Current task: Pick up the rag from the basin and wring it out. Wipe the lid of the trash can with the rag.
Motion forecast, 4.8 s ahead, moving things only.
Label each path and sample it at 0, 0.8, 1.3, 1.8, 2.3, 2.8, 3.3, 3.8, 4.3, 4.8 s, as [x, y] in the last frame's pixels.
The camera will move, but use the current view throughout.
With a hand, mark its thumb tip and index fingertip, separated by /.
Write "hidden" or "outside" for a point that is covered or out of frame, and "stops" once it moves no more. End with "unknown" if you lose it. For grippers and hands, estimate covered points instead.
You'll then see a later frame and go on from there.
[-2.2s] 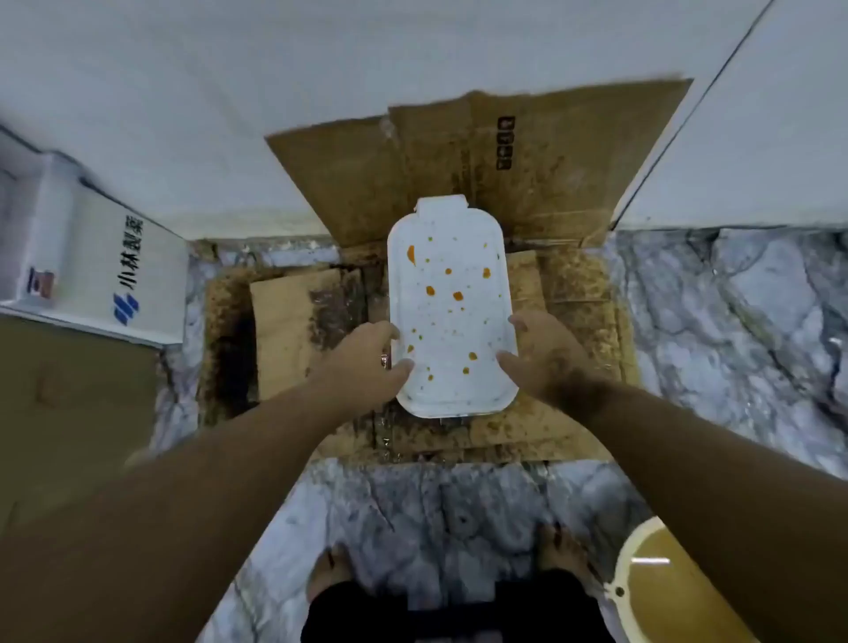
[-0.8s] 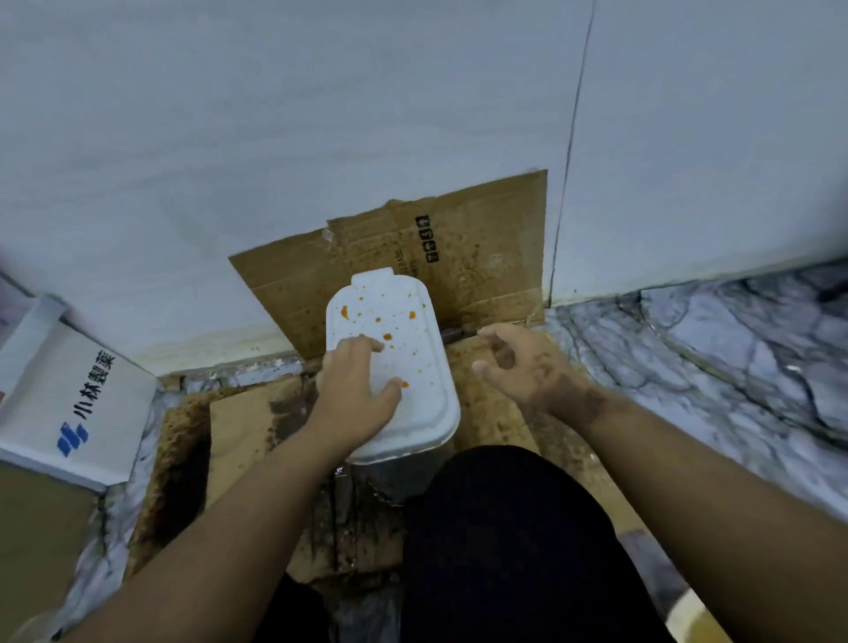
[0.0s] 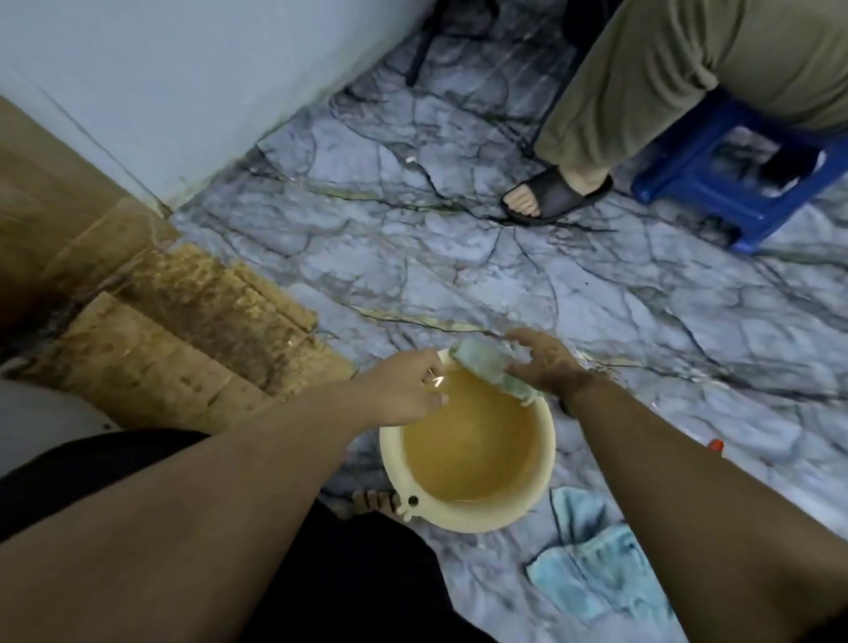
white pedal trash can: [40, 422] [40, 422] [40, 422] [40, 422] [40, 422] [109, 401] [139, 392] [123, 394] [142, 387] [149, 386]
pale green rag: [488, 363] [474, 335] [159, 327] outside outside outside outside outside outside outside
left hand: [448, 394]/[442, 371] [427, 346]/[421, 325] [81, 286]/[72, 286] unknown
right hand: [506, 369]/[507, 339] [472, 323]/[468, 318] [11, 138]/[22, 128] unknown

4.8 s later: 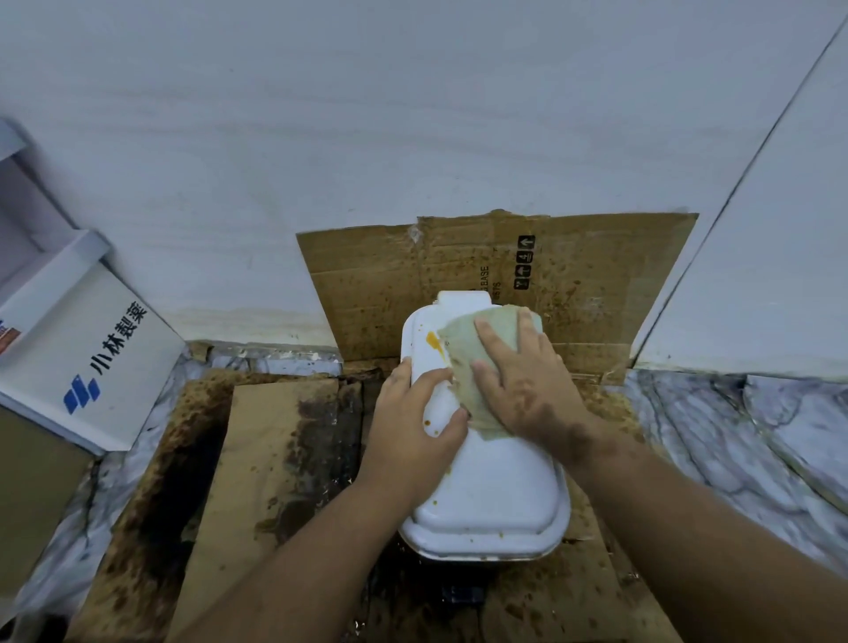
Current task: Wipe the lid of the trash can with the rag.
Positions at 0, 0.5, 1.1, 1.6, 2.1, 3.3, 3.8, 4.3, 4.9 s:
white pedal trash can: [482, 444] [478, 442] [481, 438] [474, 438] [461, 427] [462, 422] stops
pale green rag: [484, 365] [450, 302] [494, 348] [469, 320] [521, 532] [507, 494] [494, 487] [514, 516] [511, 502]
right hand: [476, 363]/[482, 320] [438, 281]/[455, 299] [484, 335]/[482, 300] [460, 310]/[460, 285] [532, 522]/[538, 467] [491, 521]/[500, 462] [463, 532]/[480, 443] [458, 526]/[506, 468] [432, 530]/[455, 465]

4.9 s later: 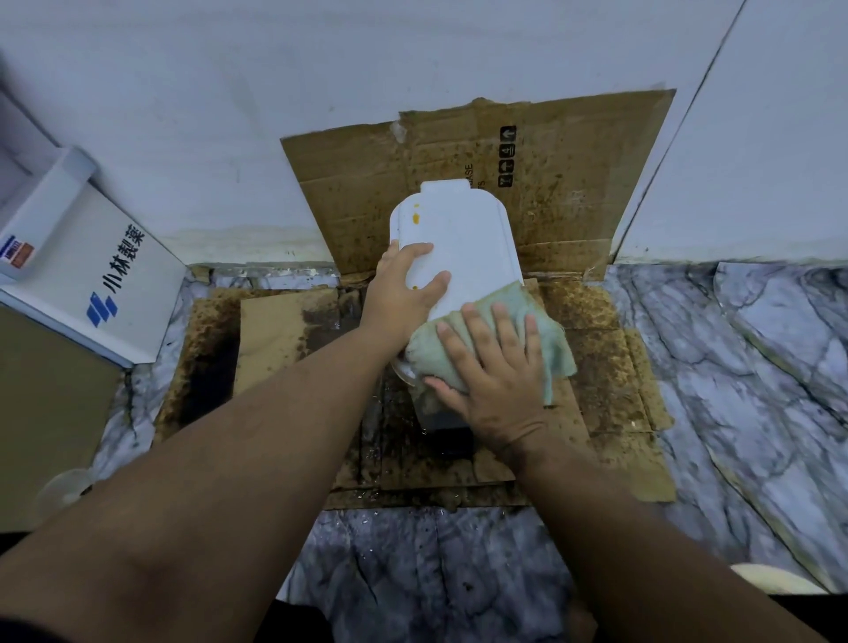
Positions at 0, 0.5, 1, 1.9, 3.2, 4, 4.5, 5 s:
pale green rag: [490, 345] [487, 345] [477, 326] [471, 239] [443, 197] [429, 246] [431, 212] [443, 209]
left hand: [446, 271]/[433, 247] [446, 269]/[433, 245] [446, 269]/[433, 246] [449, 271]/[435, 245] [417, 171]/[403, 170] [445, 246]/[419, 209] [455, 189]/[440, 167] [469, 184]/[451, 175]
right hand: [426, 370]/[443, 321] [440, 379]/[445, 330] [441, 356]/[444, 296] [468, 225]/[482, 204] [455, 247]/[486, 211] [460, 253]/[486, 223] [468, 263]/[484, 218] [464, 262]/[483, 217]

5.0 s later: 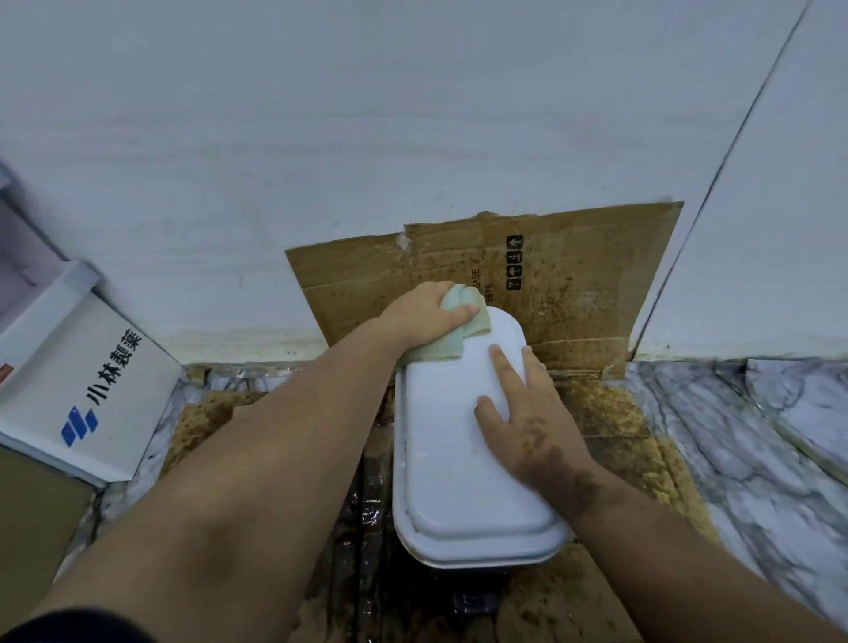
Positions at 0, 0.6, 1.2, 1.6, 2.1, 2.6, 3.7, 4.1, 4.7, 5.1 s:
pale green rag: [450, 325] [451, 324] [454, 522] [429, 352] [428, 409] [443, 530] [412, 479] [397, 374] [399, 427] [415, 532]
left hand: [479, 302]/[459, 288] [484, 311]/[466, 286] [481, 517]/[419, 436] [451, 338]/[390, 303] [444, 395]/[402, 352] [447, 502]/[401, 448] [413, 443]/[395, 404] [409, 357]/[414, 355] [403, 416]/[405, 400] [425, 520]/[405, 471]

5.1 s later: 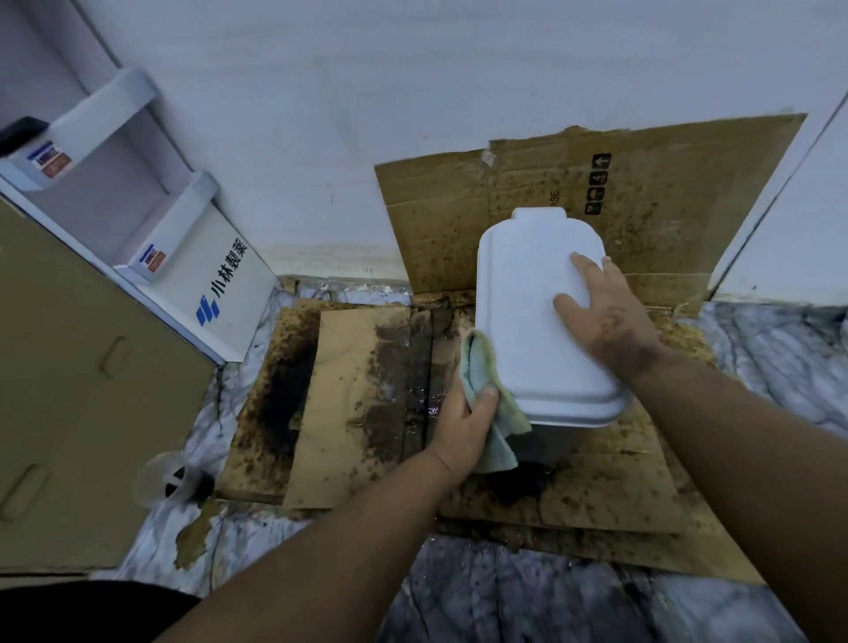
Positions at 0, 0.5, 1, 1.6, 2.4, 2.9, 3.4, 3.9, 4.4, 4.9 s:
pale green rag: [488, 395] [500, 398] [495, 278] [514, 330] [518, 346] [520, 362] [519, 251] [529, 241] [520, 240] [564, 252]
left hand: [499, 382]/[481, 351] [504, 393]/[471, 338] [512, 274]/[485, 232] [533, 314]/[504, 266] [551, 343]/[511, 291] [571, 370]/[551, 318] [572, 231]/[557, 197] [579, 305]/[529, 255] [577, 309]/[515, 259] [554, 306]/[503, 258]
right hand: [557, 294]/[577, 256] [557, 294]/[578, 255] [556, 293]/[575, 255] [565, 297]/[576, 255] [585, 286]/[575, 260] [578, 298]/[580, 258] [573, 292]/[580, 254] [594, 263]/[609, 244] [479, 215]/[499, 224] [566, 230]/[566, 217]

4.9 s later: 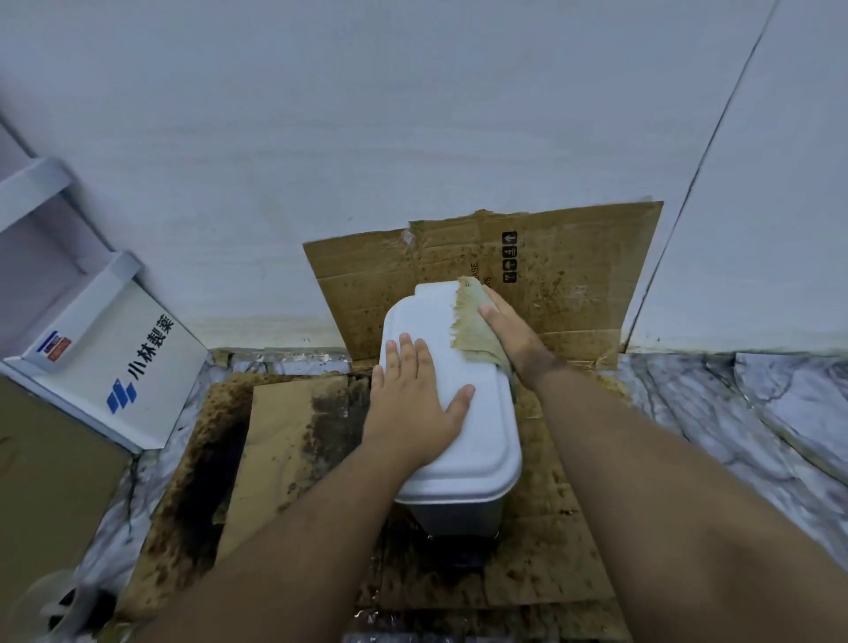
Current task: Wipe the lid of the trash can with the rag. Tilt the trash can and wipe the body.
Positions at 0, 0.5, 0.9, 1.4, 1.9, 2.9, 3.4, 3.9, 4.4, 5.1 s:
white pedal trash can: [453, 411] [403, 416] [388, 418] [376, 420] [372, 417] [374, 416] stops
pale green rag: [477, 325] [422, 412] [408, 422] [344, 444] [384, 439] [447, 407] [447, 401] [389, 360] [368, 387] [397, 400]
left hand: [465, 381]/[418, 335] [393, 384]/[387, 341] [366, 386]/[372, 347] [333, 381]/[322, 343] [314, 389]/[305, 339] [324, 377]/[310, 333] [328, 379]/[311, 333] stops
right hand: [475, 306]/[477, 292] [440, 394]/[439, 355] [410, 395]/[424, 364] [358, 426]/[368, 391] [380, 426]/[396, 391] [456, 397]/[467, 388] [449, 384]/[451, 376] [397, 340]/[391, 335] [337, 390]/[337, 348] [395, 393]/[409, 360]

